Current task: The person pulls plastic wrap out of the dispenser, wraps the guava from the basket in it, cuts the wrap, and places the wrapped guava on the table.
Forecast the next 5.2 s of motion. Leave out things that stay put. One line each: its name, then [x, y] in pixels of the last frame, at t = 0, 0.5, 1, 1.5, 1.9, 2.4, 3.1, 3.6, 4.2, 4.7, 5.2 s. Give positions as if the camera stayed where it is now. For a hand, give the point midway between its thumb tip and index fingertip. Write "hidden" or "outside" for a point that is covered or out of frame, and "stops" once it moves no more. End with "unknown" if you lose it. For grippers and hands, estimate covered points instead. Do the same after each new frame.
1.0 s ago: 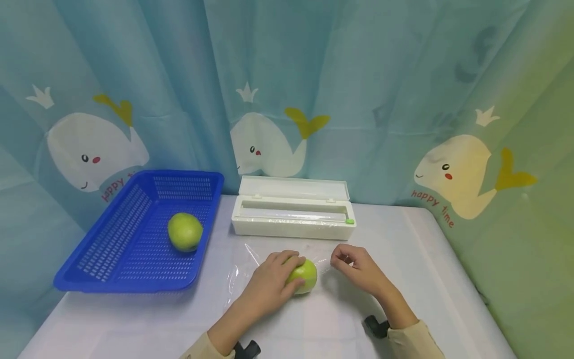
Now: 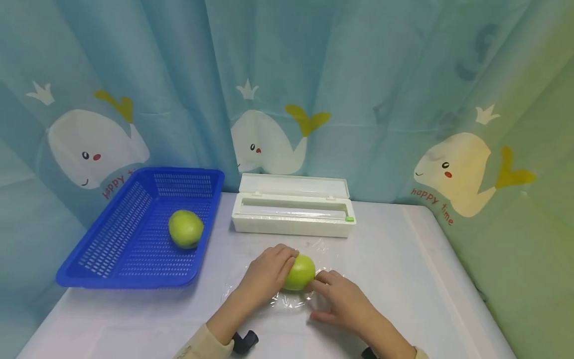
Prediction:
green guava: [294, 272] [294, 274] [293, 273] [293, 273] [293, 273] [293, 273] [292, 264] [292, 264] [291, 263] [289, 262] [286, 261]
clear plastic wrap sheet: [291, 276] [291, 275] [291, 277] [290, 277] [292, 277] [292, 265] [292, 258] [292, 257] [291, 256] [288, 255] [287, 254]
left hand: [296, 259] [298, 267] [264, 300] [253, 324] [248, 320] [249, 288] [268, 278] [298, 263] [290, 262] [289, 259] [287, 257]
right hand: [309, 303] [322, 300] [320, 299] [324, 301] [338, 315] [334, 273] [321, 241] [317, 238] [313, 238] [312, 250] [291, 264]

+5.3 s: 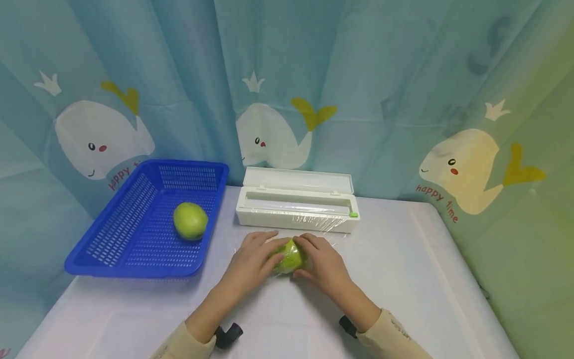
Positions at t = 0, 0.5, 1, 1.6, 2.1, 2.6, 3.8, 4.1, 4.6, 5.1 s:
left hand: [287, 255] [278, 282] [279, 251] [287, 246] [283, 246] [274, 236] [266, 253] [268, 254] [277, 252] [285, 250]

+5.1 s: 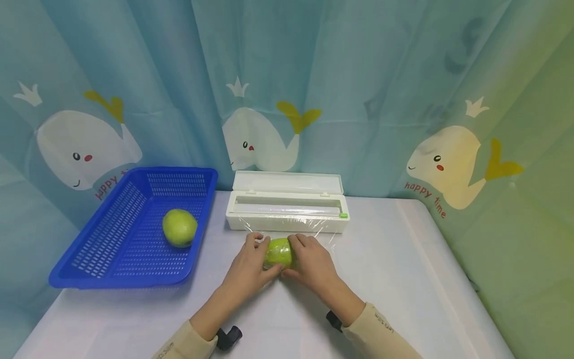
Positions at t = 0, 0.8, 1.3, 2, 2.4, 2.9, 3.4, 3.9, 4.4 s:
green guava: [280, 253] [278, 247] [280, 242] [280, 246] [281, 243] [282, 241] [279, 237] stops
clear plastic wrap sheet: [282, 245] [279, 242] [283, 239] [283, 242] [284, 240] [282, 238] [279, 234] stops
left hand: [276, 253] [277, 245] [274, 241] [279, 245] [282, 243] [285, 234] [281, 237] stops
right hand: [284, 257] [287, 252] [297, 242] [300, 241] [301, 237] [286, 247] [285, 242] [281, 237] [280, 238]

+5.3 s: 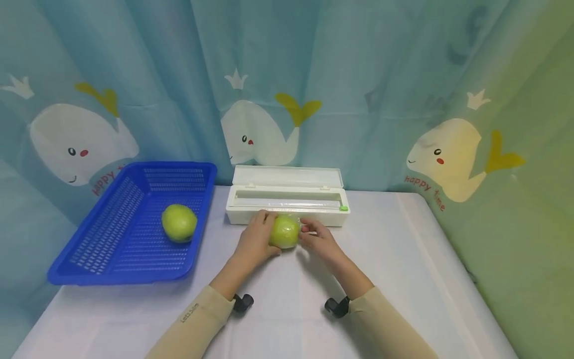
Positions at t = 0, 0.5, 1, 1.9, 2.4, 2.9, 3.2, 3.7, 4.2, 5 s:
clear plastic wrap sheet: [284, 228] [279, 229] [272, 228] [280, 227] [278, 227] stops
left hand: [279, 234] [280, 233] [261, 230] [280, 237] [279, 232] unknown
right hand: [300, 229] [286, 232] stops

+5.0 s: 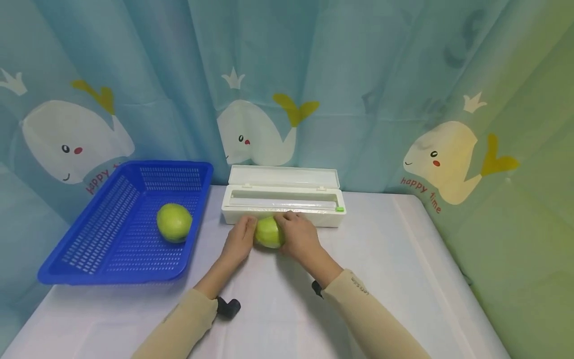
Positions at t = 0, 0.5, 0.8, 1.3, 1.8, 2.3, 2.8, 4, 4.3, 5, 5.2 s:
small green slide cutter: [340, 209] [340, 209] [340, 209] [340, 209] [340, 209] [340, 209] [340, 209] [336, 209] [332, 209] [316, 209] [314, 208]
left hand: [256, 221] [274, 235] [274, 237] [275, 231] [252, 214] [229, 205] [235, 206] stops
right hand: [278, 234] [276, 233] [277, 237] [281, 233] [282, 235] [293, 225] [341, 209] [337, 210] [333, 210] [316, 210] [313, 210]

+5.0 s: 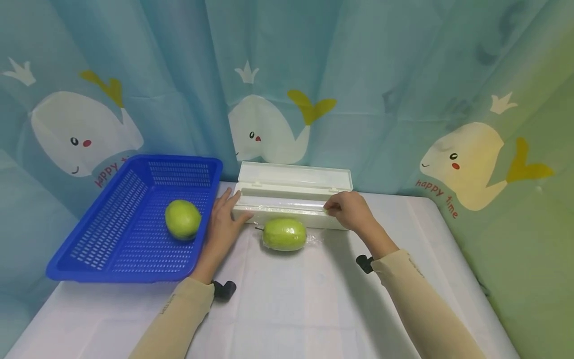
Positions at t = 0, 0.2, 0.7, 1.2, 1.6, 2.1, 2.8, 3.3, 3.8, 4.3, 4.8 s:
clear plastic wrap sheet: [286, 232] [286, 232] [286, 232] [286, 232] [286, 232] [286, 232] [286, 232] [286, 232] [293, 234] [297, 234] [297, 239]
small green slide cutter: [328, 210] [326, 210] [319, 210] [315, 209] [313, 209] [264, 207] [237, 205] stops
left hand: [244, 202] [244, 202] [244, 202] [245, 202] [244, 202] [244, 202] [242, 205] [245, 214] [279, 229] [298, 230] [299, 235]
right hand: [328, 211] [325, 211] [316, 211] [313, 210] [310, 210] [264, 206] [237, 201] [301, 212] [301, 219] [304, 226] [311, 227]

